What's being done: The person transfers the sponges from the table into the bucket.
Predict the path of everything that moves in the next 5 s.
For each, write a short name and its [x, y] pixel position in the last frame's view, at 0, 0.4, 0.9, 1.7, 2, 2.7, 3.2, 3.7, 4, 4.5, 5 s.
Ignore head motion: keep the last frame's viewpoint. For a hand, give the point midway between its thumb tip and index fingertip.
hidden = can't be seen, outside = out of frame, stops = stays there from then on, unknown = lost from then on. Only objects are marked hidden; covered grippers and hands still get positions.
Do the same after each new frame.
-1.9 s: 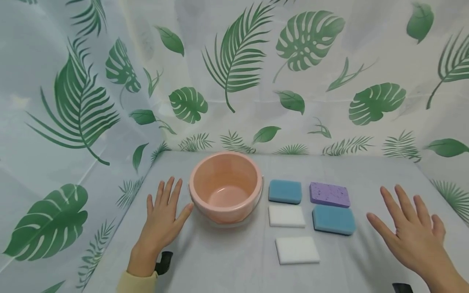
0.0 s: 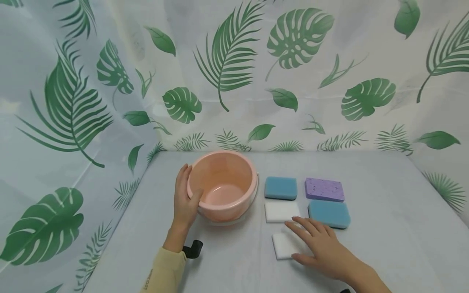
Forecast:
white sponge: [292, 245] [292, 245] [291, 244] [295, 237] [298, 230] [303, 212] [302, 199] [288, 185] [280, 178] [263, 174] [246, 171]
right hand: [295, 238] [291, 246] [292, 245] [297, 237] [299, 231] [306, 214] [305, 201] [291, 187] [281, 180] [267, 175] [250, 172]

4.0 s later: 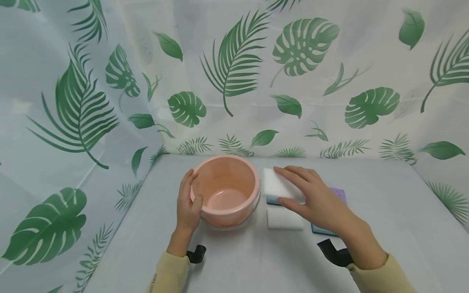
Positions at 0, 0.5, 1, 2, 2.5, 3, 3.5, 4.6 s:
white sponge: [284, 184] [267, 179] [250, 176] [222, 172] [218, 174] [218, 178] [224, 203] [224, 203]
right hand: [285, 186] [271, 180] [254, 176] [225, 172] [221, 174] [222, 174] [223, 172] [243, 167]

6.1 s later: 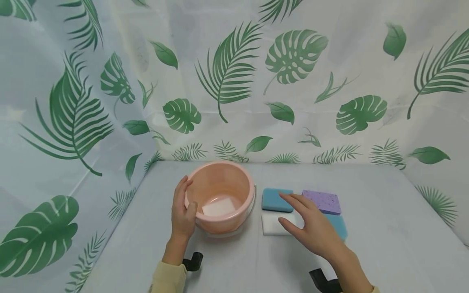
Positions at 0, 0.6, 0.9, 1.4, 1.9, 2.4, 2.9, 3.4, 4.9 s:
blue sponge: [334, 226] [334, 226] [334, 226] [334, 226] [328, 227] [326, 225] [325, 221] [326, 210] [284, 183]
right hand: [287, 207] [319, 218] [328, 219] [327, 221] [326, 224] [327, 223] [329, 219] [330, 209] [290, 184]

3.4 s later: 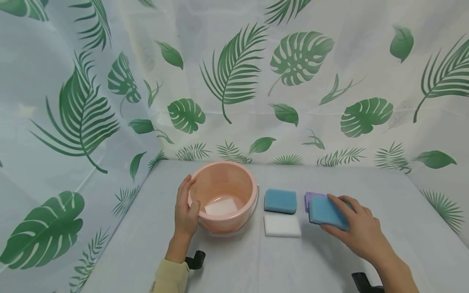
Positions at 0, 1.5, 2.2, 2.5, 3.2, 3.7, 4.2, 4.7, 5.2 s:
blue sponge: [329, 212] [288, 184] [258, 178] [242, 176] [223, 182] [221, 203] stops
right hand: [333, 211] [293, 185] [262, 177] [247, 176] [225, 182] [232, 178] [247, 171] [264, 171] [277, 177]

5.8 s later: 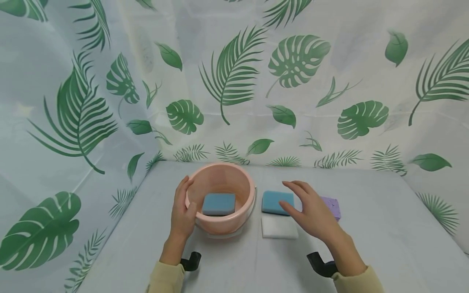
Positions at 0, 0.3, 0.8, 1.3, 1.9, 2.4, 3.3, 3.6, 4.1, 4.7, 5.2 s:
purple sponge: [328, 208] [328, 208] [328, 208] [328, 208] [328, 208] [328, 208] [317, 204] [317, 205] [317, 204] [319, 201] [319, 191]
right hand: [289, 193] [298, 198] [308, 202] [317, 203] [320, 204] [319, 204] [318, 204] [318, 204] [319, 203] [321, 199] [319, 189]

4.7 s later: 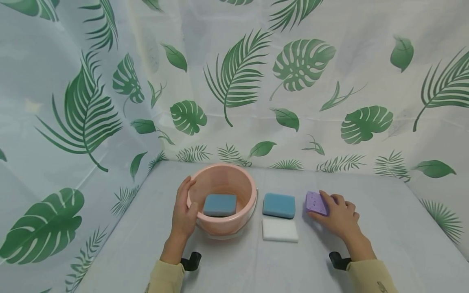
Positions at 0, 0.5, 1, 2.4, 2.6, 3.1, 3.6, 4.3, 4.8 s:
purple sponge: [322, 204] [320, 194] [311, 193] [270, 183] [264, 182] [233, 185] [220, 188] [221, 206] [221, 206]
right hand: [323, 202] [321, 193] [313, 191] [272, 182] [265, 182] [236, 184] [226, 189] [231, 183] [256, 175]

